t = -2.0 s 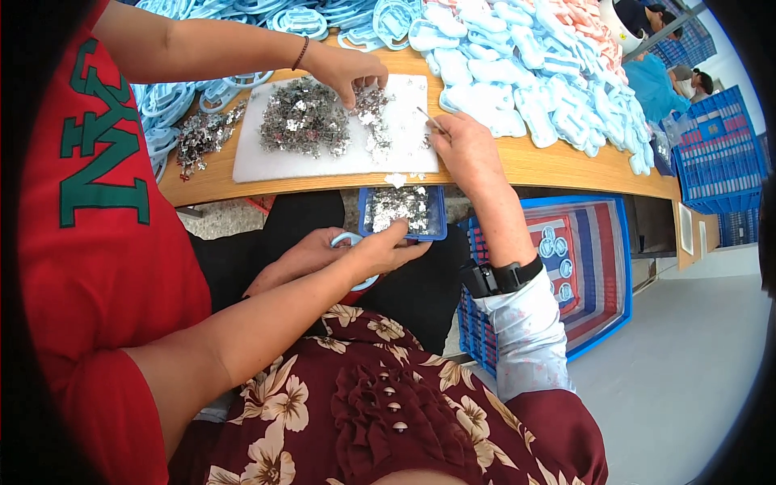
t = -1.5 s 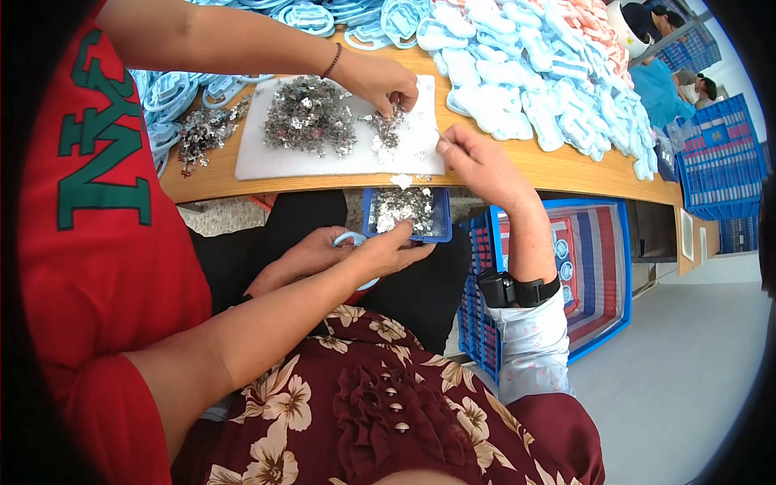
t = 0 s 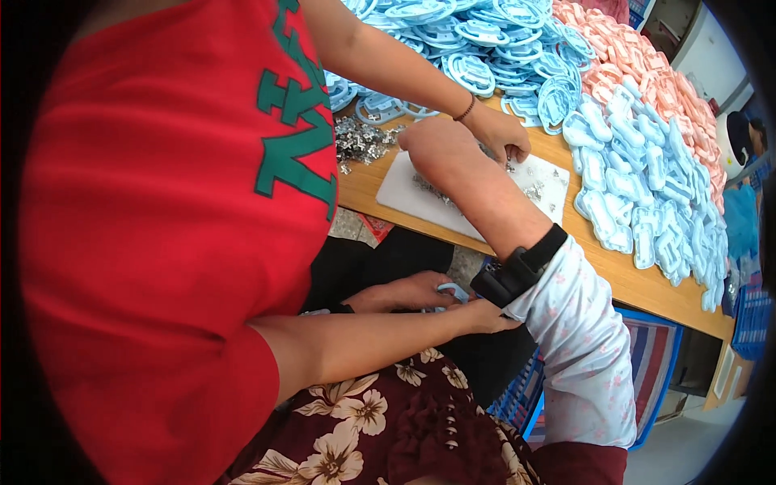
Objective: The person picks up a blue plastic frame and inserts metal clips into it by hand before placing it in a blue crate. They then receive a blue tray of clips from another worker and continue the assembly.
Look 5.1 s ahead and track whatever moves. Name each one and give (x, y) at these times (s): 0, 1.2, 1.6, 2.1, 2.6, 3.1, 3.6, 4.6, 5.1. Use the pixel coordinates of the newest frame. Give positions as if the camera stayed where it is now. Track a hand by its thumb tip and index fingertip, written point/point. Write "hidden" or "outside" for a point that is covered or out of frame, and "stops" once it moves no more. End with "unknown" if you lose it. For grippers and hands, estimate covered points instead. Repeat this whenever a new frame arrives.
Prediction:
light blue round plastic frame: (451, 297) (446, 311) (445, 310) (449, 311) (448, 311) (449, 312) (452, 314) (473, 332) (470, 334)
thin metal pin: hidden (606, 223) (614, 197) (591, 207) (578, 216) (586, 231) (600, 256) (511, 337) (506, 343)
left hand: (455, 309)/(457, 304) (490, 288)/(512, 302) (493, 286)/(514, 304) (493, 282)/(517, 303) (495, 284)/(520, 302) (494, 282)/(518, 302) (497, 280)/(517, 294) (490, 274)/(513, 294) (490, 280)/(513, 294)
right hand: (417, 145)/(416, 149) (614, 249)/(610, 245) (614, 207)/(606, 207) (597, 217)/(593, 216) (583, 229)/(587, 227) (581, 238)/(577, 238) (596, 268)/(584, 266) (493, 340)/(487, 343) (488, 345)/(481, 347)

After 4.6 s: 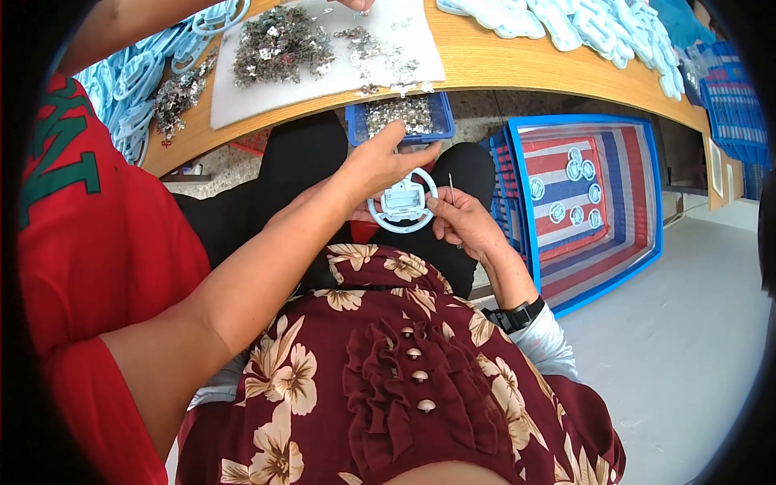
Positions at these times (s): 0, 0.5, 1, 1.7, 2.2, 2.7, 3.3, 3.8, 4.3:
light blue round plastic frame: (403, 200) (402, 204) (382, 205) (365, 219) (378, 214) (404, 215) (436, 210) (469, 199) (478, 192)
thin metal pin: (450, 184) (450, 194) (505, 159) (483, 32) (499, 18) (527, 102) (491, 183) hidden hidden
left hand: (384, 128)/(427, 137) (390, 134)/(428, 136) (394, 131)/(432, 138) (398, 130)/(435, 137) (395, 138)/(435, 145) (426, 144)/(433, 138) (415, 154)/(426, 131) (382, 122)/(425, 130) (375, 121)/(426, 131)
right hand: (430, 197)/(426, 204) (430, 206)/(426, 211) (503, 164)/(492, 170) (474, 39)/(470, 39) (482, 29)/(473, 36) (514, 116)/(505, 129) (472, 207)/(468, 210) (508, 191)/(501, 193) (518, 188)/(512, 188)

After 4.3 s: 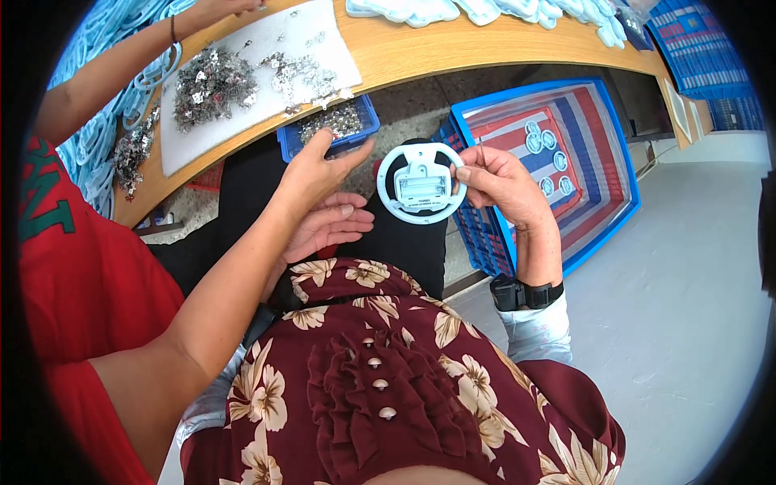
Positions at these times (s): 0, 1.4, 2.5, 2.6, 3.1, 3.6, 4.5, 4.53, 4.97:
light blue round plastic frame: (422, 183) (532, 140) (510, 87) (505, 75) (501, 58) (480, 18) (509, 113) (509, 119) (532, 221)
left hand: (313, 138)/(364, 136) (309, 140)/(353, 140) (317, 156)/(352, 159) (315, 152)/(351, 156) (302, 144)/(351, 148) (329, 145)/(360, 161) (316, 142)/(355, 160) (315, 142)/(354, 159) (296, 149)/(339, 145)
right hand: (460, 170)/(456, 171) (500, 126)/(468, 128) (477, 91)/(432, 84) (469, 84)/(430, 77) (459, 67)/(420, 64) (437, 40)/(393, 37) (482, 121)/(457, 115) (485, 126)/(463, 119) (467, 171)/(461, 173)

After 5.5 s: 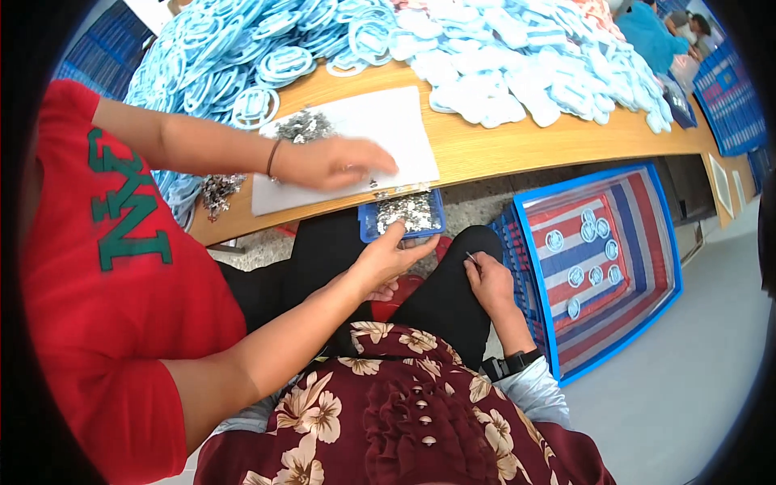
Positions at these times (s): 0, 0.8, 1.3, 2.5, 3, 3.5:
thin metal pin: (470, 257) (473, 219) hidden hidden (428, 181) (428, 183)
right hand: (470, 263)/(476, 263) (476, 222)/(477, 221) (461, 197)/(456, 186) (443, 198)/(431, 180) (443, 193)/(428, 179) (439, 191)/(423, 175)

